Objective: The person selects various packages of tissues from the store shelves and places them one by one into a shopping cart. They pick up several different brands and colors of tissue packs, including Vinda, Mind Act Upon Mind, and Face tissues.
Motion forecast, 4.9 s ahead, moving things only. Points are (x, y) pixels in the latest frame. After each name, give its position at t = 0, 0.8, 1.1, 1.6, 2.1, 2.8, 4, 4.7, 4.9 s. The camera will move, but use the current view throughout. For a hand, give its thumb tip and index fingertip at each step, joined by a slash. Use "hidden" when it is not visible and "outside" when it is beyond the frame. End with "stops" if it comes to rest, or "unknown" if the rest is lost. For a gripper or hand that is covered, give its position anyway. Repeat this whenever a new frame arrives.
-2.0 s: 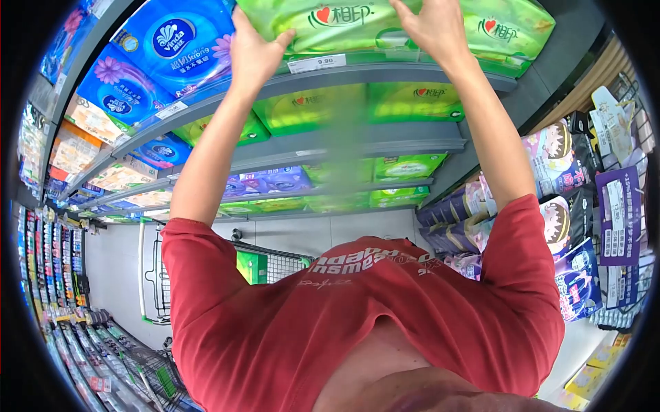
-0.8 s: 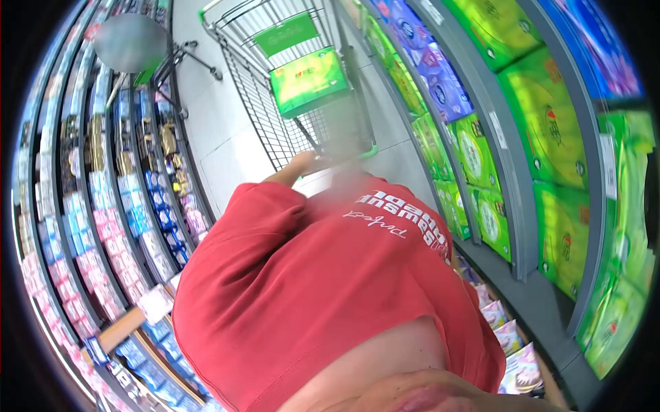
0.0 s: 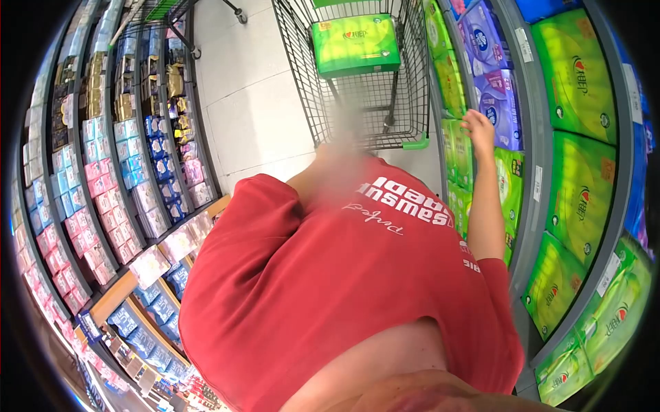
wire shopping cart with green trim: (356, 72) (357, 22) (355, 7) outside stops
green Mind Act Upon Mind tissue pack: (356, 45) (356, 45) (356, 45) (356, 45) (348, 25) (347, 39) outside (526, 173) (523, 174)
left hand: (351, 156)/(348, 151) (360, 105)/(347, 103) (357, 82)/(349, 88) (329, 40)/(323, 42) (312, 10)/(308, 19) outside/(294, 9) outside (559, 145)/(569, 140) (565, 152)/(570, 143)
right hand: (467, 117)/(467, 115) (464, 147)/(465, 149) (451, 45)/(451, 44) (368, 18)/(375, 15) (360, 0)/(369, 4) outside (549, 25)/(581, 25) (542, 257)/(550, 262) (545, 264)/(550, 266)

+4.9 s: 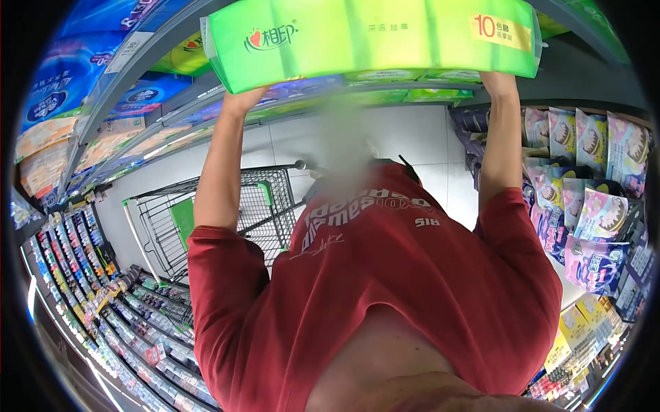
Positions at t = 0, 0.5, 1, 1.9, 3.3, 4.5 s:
green Mind Act Upon Mind tissue pack: (371, 41) (372, 26) (373, 22) (371, 13) (357, 18) (357, 18)
left hand: (285, 69)/(274, 56) (302, 53)/(296, 40) (300, 45)/(280, 27) (285, 39)/(275, 10) (284, 224)/(285, 232) (296, 233)/(287, 235)
right hand: (467, 47)/(471, 32) (447, 41)/(450, 20) (451, 25)/(460, 9) outside (346, 118)/(349, 115) (385, 127)/(388, 125)

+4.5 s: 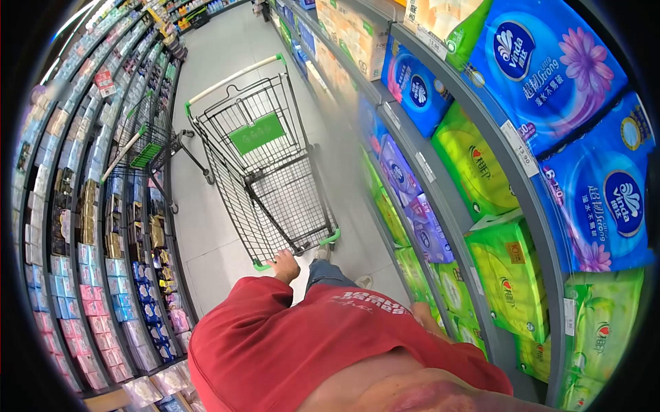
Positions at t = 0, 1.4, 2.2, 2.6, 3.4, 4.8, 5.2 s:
wire shopping cart with green trim: (268, 170) (247, 115) (235, 76) (232, 65) (230, 53) (245, 64) (250, 61)
left hand: (292, 262)/(285, 253) (268, 187)/(262, 180) (249, 136)/(246, 118) (244, 119)/(242, 107) (260, 83)/(263, 79) (273, 100)/(277, 97) (279, 104)/(280, 102)
right hand: (409, 306)/(410, 307) (364, 179)/(367, 183) (349, 157)/(350, 158) (320, 86)/(322, 89) (318, 111)/(318, 114) (322, 163)/(322, 169) (329, 139)/(328, 143)

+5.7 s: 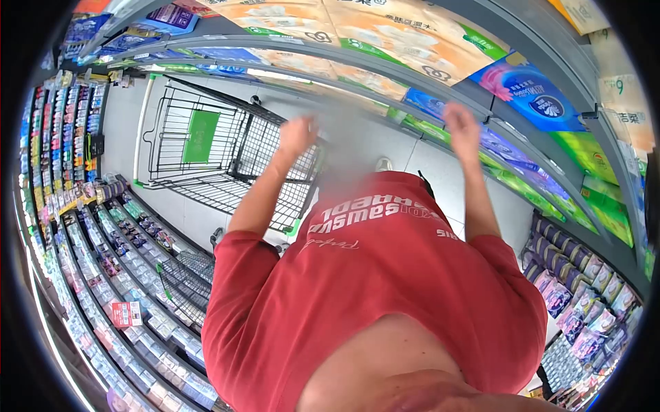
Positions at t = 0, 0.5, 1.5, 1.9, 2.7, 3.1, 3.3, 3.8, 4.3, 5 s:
cream and green Face tissue pack: (402, 36) (407, 39) (399, 37) (397, 79) (272, 159) (273, 173) (272, 169) (247, 150) stops
left hand: (317, 128)/(313, 123) (339, 3)/outside (340, 50)/(337, 32) (309, 75)/(300, 59) (228, 193)/(236, 187) (247, 205)/(256, 199) (243, 198)/(250, 193) (246, 184)/(245, 184) (300, 203)/(301, 201) (245, 95)/(236, 89)
right hand: (445, 114)/(447, 108) (469, 47)/(492, 37) (449, 87)/(481, 57) (496, 108)/(495, 98) (256, 122)/(265, 121) (263, 154)/(270, 151) (262, 147)/(270, 148) (262, 142)/(266, 136) (310, 175)/(311, 172) (331, 54)/(343, 39)

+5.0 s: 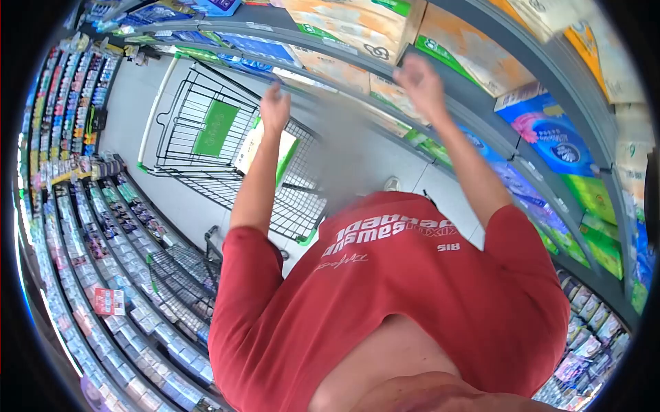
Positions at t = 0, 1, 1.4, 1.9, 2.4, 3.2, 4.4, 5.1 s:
wire shopping cart with green trim: (235, 146) (235, 146) (235, 146) (235, 146) (235, 146) (235, 146) (242, 162) (266, 158)
cream and green Face tissue pack: (353, 23) (347, 31) (344, 46) (306, 133) (308, 195) (289, 171) (250, 147) (250, 147)
left hand: (287, 94)/(277, 85) (305, 22)/(305, 6) (304, 25)/(304, 11) (218, 155)/(216, 134) (262, 218)/(273, 210) (257, 198)/(265, 194) (311, 217)/(310, 215) (321, 202)/(325, 199)
right hand: (395, 73)/(406, 61) (416, 40)/(447, 12) (419, 66)/(457, 31) (354, 144)/(366, 81) (298, 151)/(304, 159) (277, 146)/(283, 152) (345, 159)/(345, 157) (436, 210)/(438, 209)

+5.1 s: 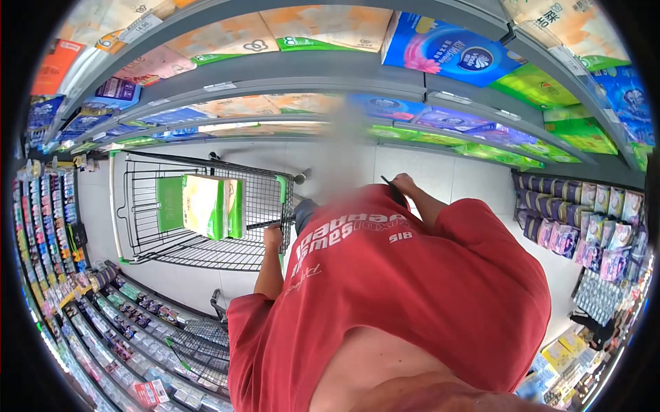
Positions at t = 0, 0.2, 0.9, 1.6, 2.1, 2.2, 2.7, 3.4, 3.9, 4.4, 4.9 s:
wire shopping cart with green trim: (206, 211) (204, 208) (205, 232) stops
cream and orange Face tissue pack: hidden hidden outside outside outside hidden outside (227, 234) (242, 226) (242, 233) (238, 223)
left hand: (276, 228)/(280, 224) (276, 229)/(279, 224) (239, 172)/(224, 162) unknown
right hand: (391, 185)/(393, 184) (373, 170)/(377, 173) (343, 132)/(343, 128) unknown

